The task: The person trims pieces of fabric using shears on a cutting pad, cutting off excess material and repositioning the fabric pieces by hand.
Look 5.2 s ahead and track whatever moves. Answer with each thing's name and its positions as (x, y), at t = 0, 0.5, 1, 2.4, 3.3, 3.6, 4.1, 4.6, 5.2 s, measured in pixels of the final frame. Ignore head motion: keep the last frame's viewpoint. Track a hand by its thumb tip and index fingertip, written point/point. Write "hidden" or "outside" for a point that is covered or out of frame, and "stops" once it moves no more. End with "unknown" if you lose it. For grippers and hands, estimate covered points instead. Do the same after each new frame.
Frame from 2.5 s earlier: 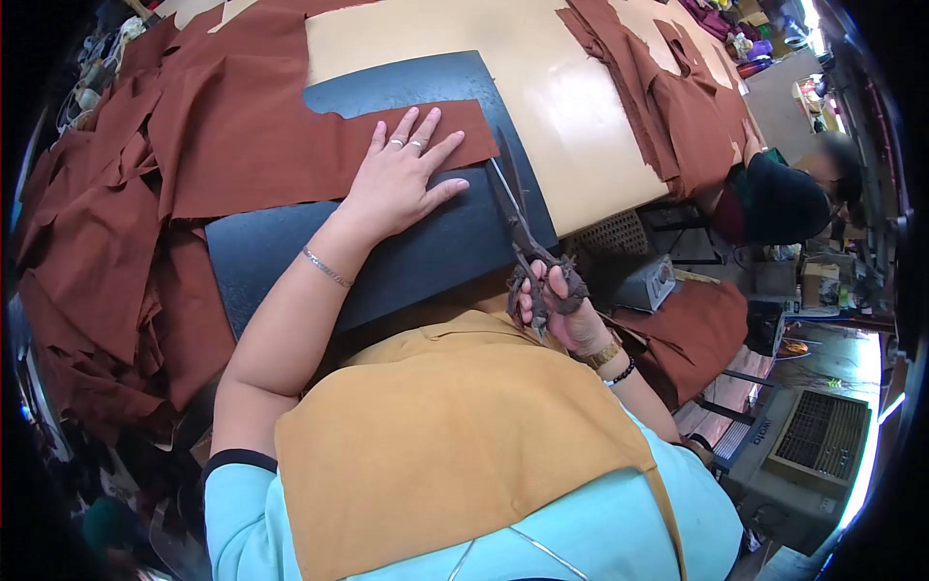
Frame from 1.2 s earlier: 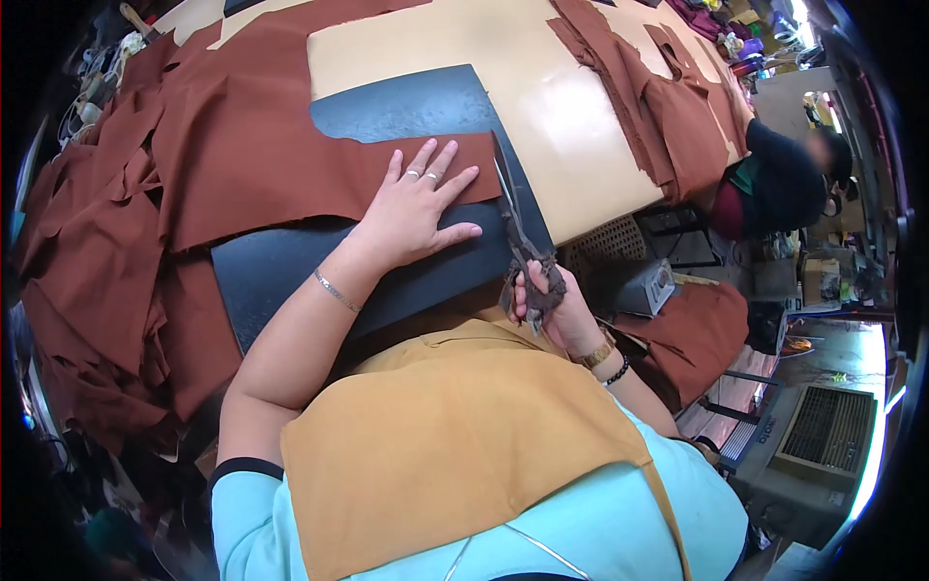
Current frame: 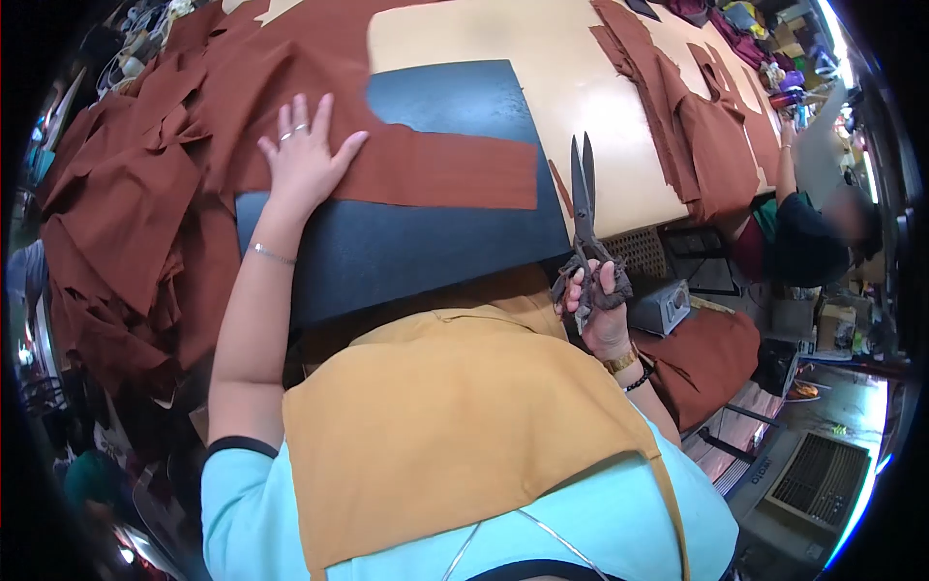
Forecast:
large metal shears with wrapped handles: (585, 232) (558, 248) (540, 246) (526, 261) (529, 257) (526, 244) (527, 257) (545, 260) (522, 242)
rust-brown fabric panel with two straps: (312, 102) (354, 96) (362, 120) (375, 124) (370, 122) (368, 122) (370, 118) (372, 114) hidden
left hand: (357, 138)/(324, 96) (376, 151)/(377, 93) (435, 244)/(444, 235) (424, 238)/(396, 154) (414, 240)/(397, 153) (432, 223)/(393, 148) unknown
right hand: (611, 261)/(580, 280) (577, 289)/(583, 297) (582, 272)/(575, 290) (555, 279)/(537, 283) (565, 280)/(556, 287) (573, 276)/(560, 284) (567, 285)/(560, 292) (595, 278)/(580, 292) (557, 271)/(561, 280)

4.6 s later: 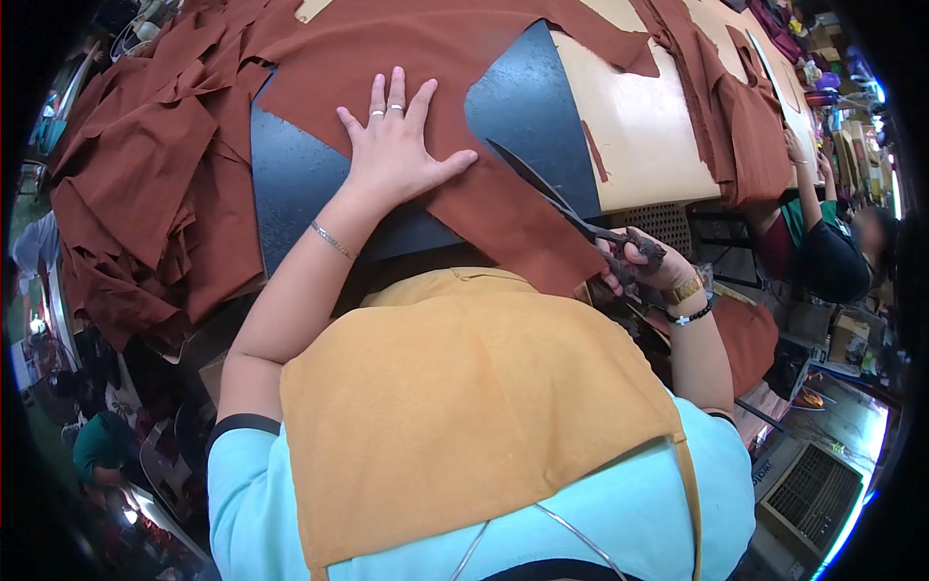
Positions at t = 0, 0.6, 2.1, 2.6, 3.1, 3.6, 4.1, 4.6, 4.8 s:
large metal shears with wrapped handles: (576, 221) (553, 200) (545, 209) (540, 210) stops
rust-brown fabric panel with two straps: (399, 61) hidden (411, 68) (412, 66) (427, 42) (411, 59) (395, 77) (382, 85) (381, 89)
right hand: (629, 245)/(610, 258) (588, 233)/(591, 244) (571, 247)/(579, 256) (564, 248)/(568, 258) (555, 247)/(558, 262) (553, 249)/(558, 265) (553, 247)/(557, 263) (551, 248)/(554, 265) (555, 255)/(555, 272)

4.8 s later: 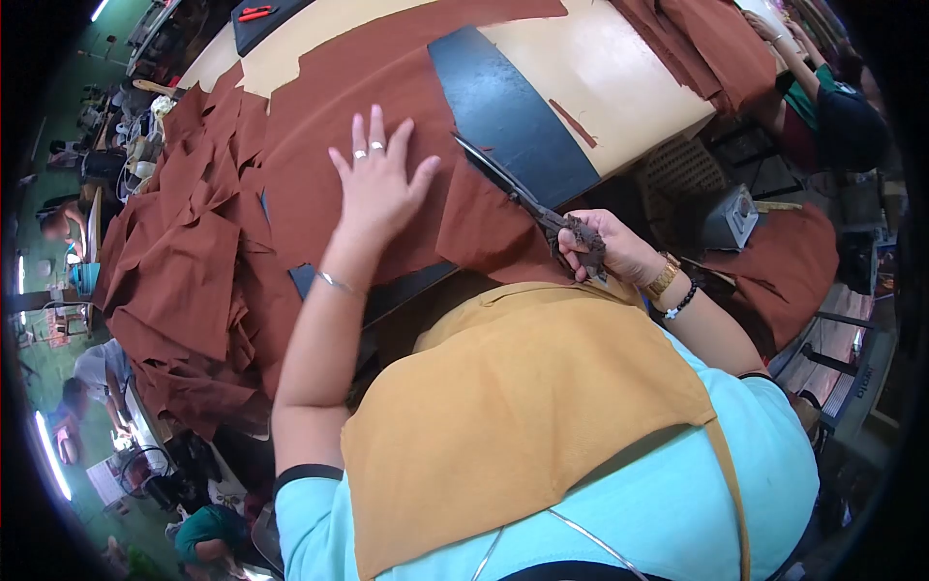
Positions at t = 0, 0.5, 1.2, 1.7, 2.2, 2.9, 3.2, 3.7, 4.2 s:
large metal shears with wrapped handles: (530, 203) (524, 197) (523, 195) (522, 196) (519, 191) (500, 185) (511, 190) stops
rust-brown fabric panel with two straps: (356, 153) (354, 168) (367, 186) hidden hidden hidden hidden (362, 199) (369, 202)
left hand: (433, 164)/(405, 120) (436, 175)/(394, 118) (459, 195)/(413, 135) unknown
right hand: (560, 235)/(569, 251) (549, 225)/(557, 243) (545, 217)/(551, 233) (549, 217)/(554, 236) (541, 217)/(551, 231) (527, 208)/(532, 221) (536, 209)/(541, 222) (528, 205)/(540, 222) (533, 209)/(548, 229)

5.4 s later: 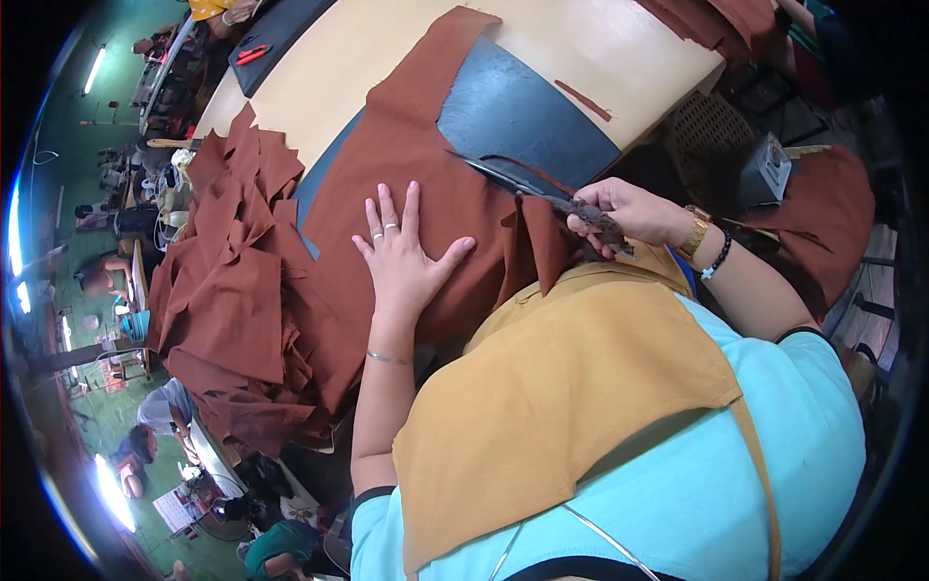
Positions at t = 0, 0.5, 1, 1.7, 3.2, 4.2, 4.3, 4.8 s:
right hand: (569, 225)/(579, 234) (563, 213)/(579, 226) (568, 223)/(585, 232) (572, 223)/(591, 232) (557, 223)/(570, 231) (548, 220)/(563, 230) stops

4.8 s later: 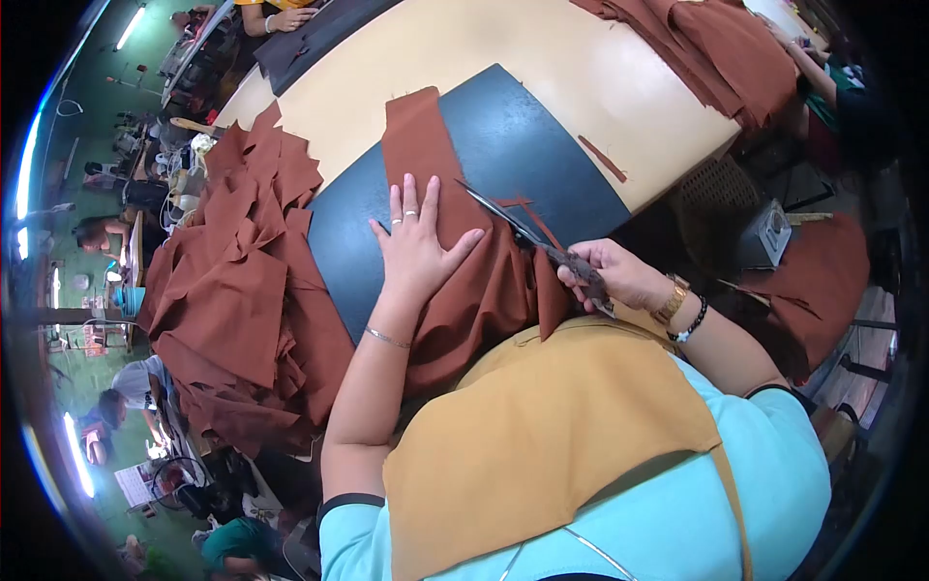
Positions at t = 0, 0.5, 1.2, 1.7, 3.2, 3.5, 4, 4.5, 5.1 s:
large metal shears with wrapped handles: (537, 241) (542, 242) (539, 236) (539, 235) (585, 213) (587, 205) (588, 196) (573, 188) (581, 196)
rust-brown fabric panel with two straps: (462, 290) (472, 291) (469, 297) (477, 298) (472, 286) (453, 288) (426, 310) stops
left hand: (477, 234)/(433, 178) (465, 224)/(434, 189) (475, 226)/(438, 173) (489, 239)/(449, 184) (480, 182)/(446, 160) (477, 187)/(459, 150) (455, 230)/(471, 192) (457, 232)/(475, 200) (455, 233)/(474, 201)
right hand: (557, 271)/(568, 282) (561, 274)/(574, 283) (559, 265)/(573, 279) (562, 266)/(572, 277) (599, 230)/(591, 262) (606, 231)/(614, 256) (620, 198)/(635, 233) (600, 203)/(620, 228) (607, 217)/(627, 233)

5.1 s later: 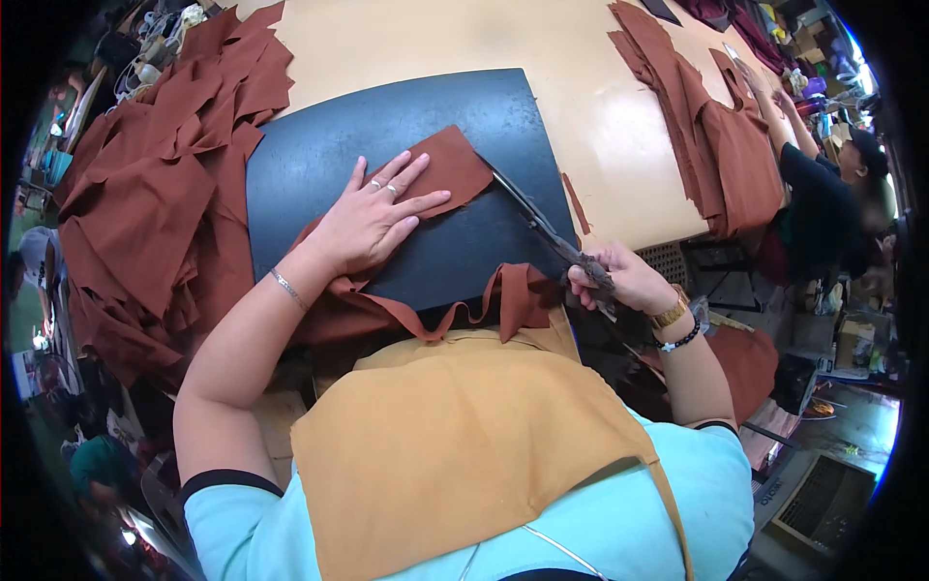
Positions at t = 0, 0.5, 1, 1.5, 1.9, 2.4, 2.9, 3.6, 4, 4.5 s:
large metal shears with wrapped handles: (552, 237) (524, 234) (491, 228) (480, 226) (573, 217) (702, 206) (709, 206) (681, 168) (704, 188) (742, 220)
rust-brown fabric panel with two straps: (356, 302) (350, 308) (344, 311) (341, 311) (344, 318) (309, 309) (116, 138) (183, 193) stops
left hand: (409, 220)/(441, 195) (410, 222)/(440, 196) (410, 223)/(442, 198) (411, 223)/(441, 198) (412, 224)/(441, 198) (365, 172)/(362, 164) unknown
right hand: (569, 268)/(579, 288) (557, 246)/(566, 270) (546, 227)/(556, 255) (542, 221)/(553, 246) (584, 192)/(580, 206) (646, 170)/(629, 173) (647, 168)/(628, 171) (644, 174)/(644, 183) (649, 169)/(660, 169) (537, 149)/(549, 116)

